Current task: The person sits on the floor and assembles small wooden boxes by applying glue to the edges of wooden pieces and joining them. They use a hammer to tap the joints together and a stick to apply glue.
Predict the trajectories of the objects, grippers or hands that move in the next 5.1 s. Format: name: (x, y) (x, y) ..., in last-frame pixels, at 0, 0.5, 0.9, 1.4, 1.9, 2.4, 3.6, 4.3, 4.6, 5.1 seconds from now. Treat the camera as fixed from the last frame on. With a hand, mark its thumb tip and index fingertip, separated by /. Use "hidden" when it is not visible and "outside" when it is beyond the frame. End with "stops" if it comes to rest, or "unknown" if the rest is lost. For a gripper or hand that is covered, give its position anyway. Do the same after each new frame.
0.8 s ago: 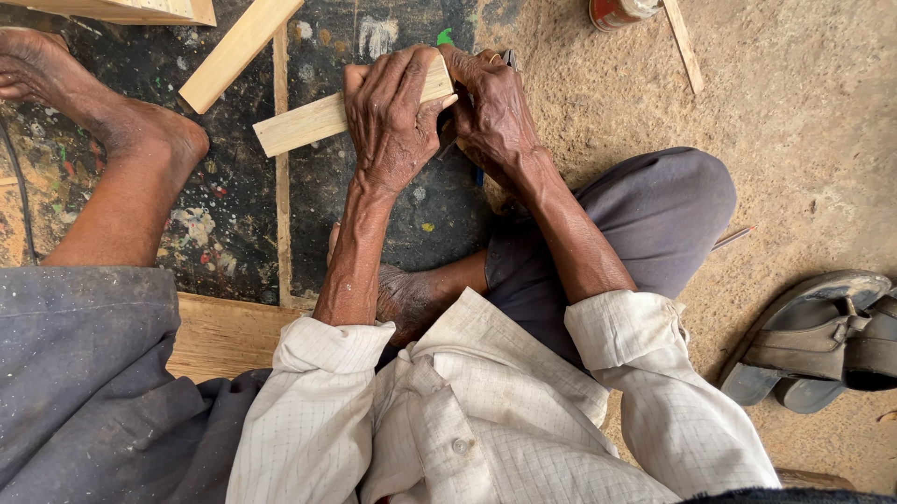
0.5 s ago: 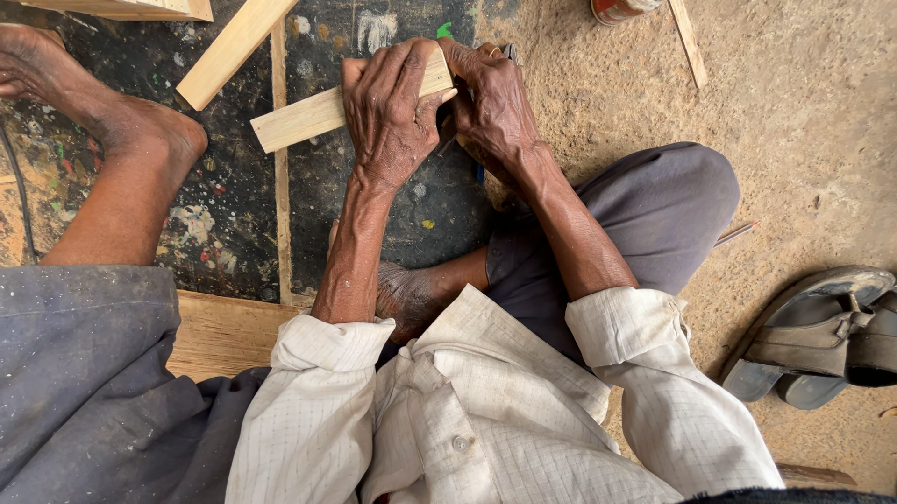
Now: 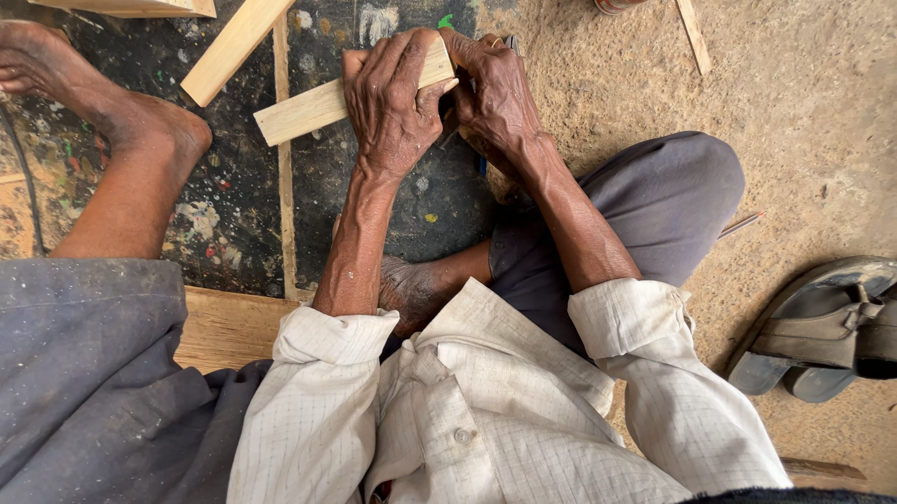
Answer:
pale wooden box piece: (350, 97) (369, 80) (376, 74) (374, 78) (370, 78) (372, 75) (393, 63) stops
hammer with wooden handle: hidden hidden hidden hidden hidden (495, 127) (578, 67) (552, 61) (546, 59) (557, 68)
left hand: (444, 75)/(432, 32) (457, 60)/(447, 6) (473, 54)/outside (458, 56)/(455, 0) (456, 57)/(452, 2) (454, 53)/outside (467, 46)/outside (472, 44)/outside stops
right hand: (458, 79)/(437, 28) (477, 60)/(463, 26) (484, 74)/(462, 18) (475, 61)/(455, 21) (477, 74)/(488, 21) (501, 99)/(491, 48) (579, 128)/(605, 79) (580, 115)/(590, 78) (582, 107)/(590, 77) (579, 110)/(577, 79)

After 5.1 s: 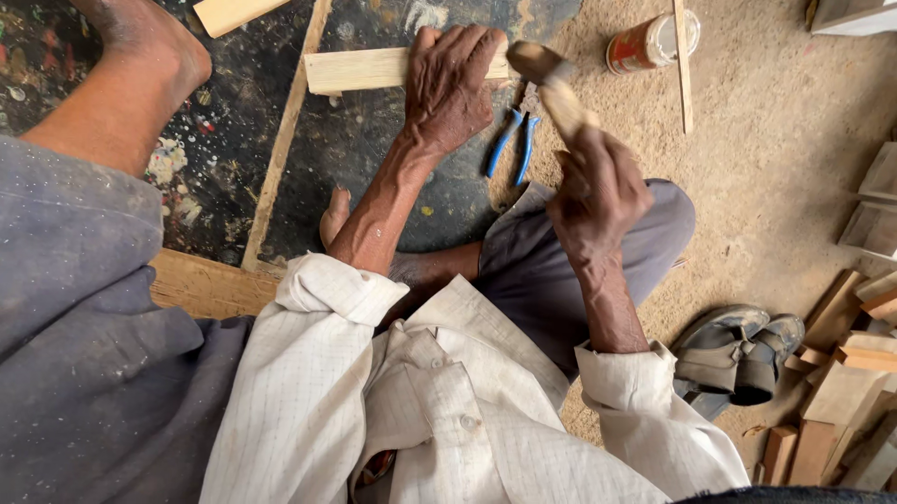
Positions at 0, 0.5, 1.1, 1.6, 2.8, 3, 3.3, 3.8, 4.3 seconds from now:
pale wooden box piece: (405, 66) (404, 66) (404, 67) (405, 66) (407, 65) (404, 65) (404, 64) (400, 62) (383, 72)
hammer with wooden handle: (563, 108) (570, 108) (551, 101) (572, 107) (540, 95) (541, 95) (542, 91) (568, 84) (520, 111)
left hand: (477, 73)/(493, 33) (474, 72)/(493, 37) (478, 73)/(492, 39) (477, 77)/(490, 35) (481, 74)/(495, 37) (479, 85)/(494, 41) (478, 84)/(492, 30) (479, 75)/(488, 33) (466, 90)/(475, 40)
right hand: (571, 148)/(581, 120) (583, 142)/(589, 122) (568, 154)/(571, 117) (570, 136)/(582, 116) (558, 151)/(567, 113) (558, 148)/(570, 113) (558, 144)/(567, 112) (562, 138)/(586, 95) (509, 144)/(524, 109)

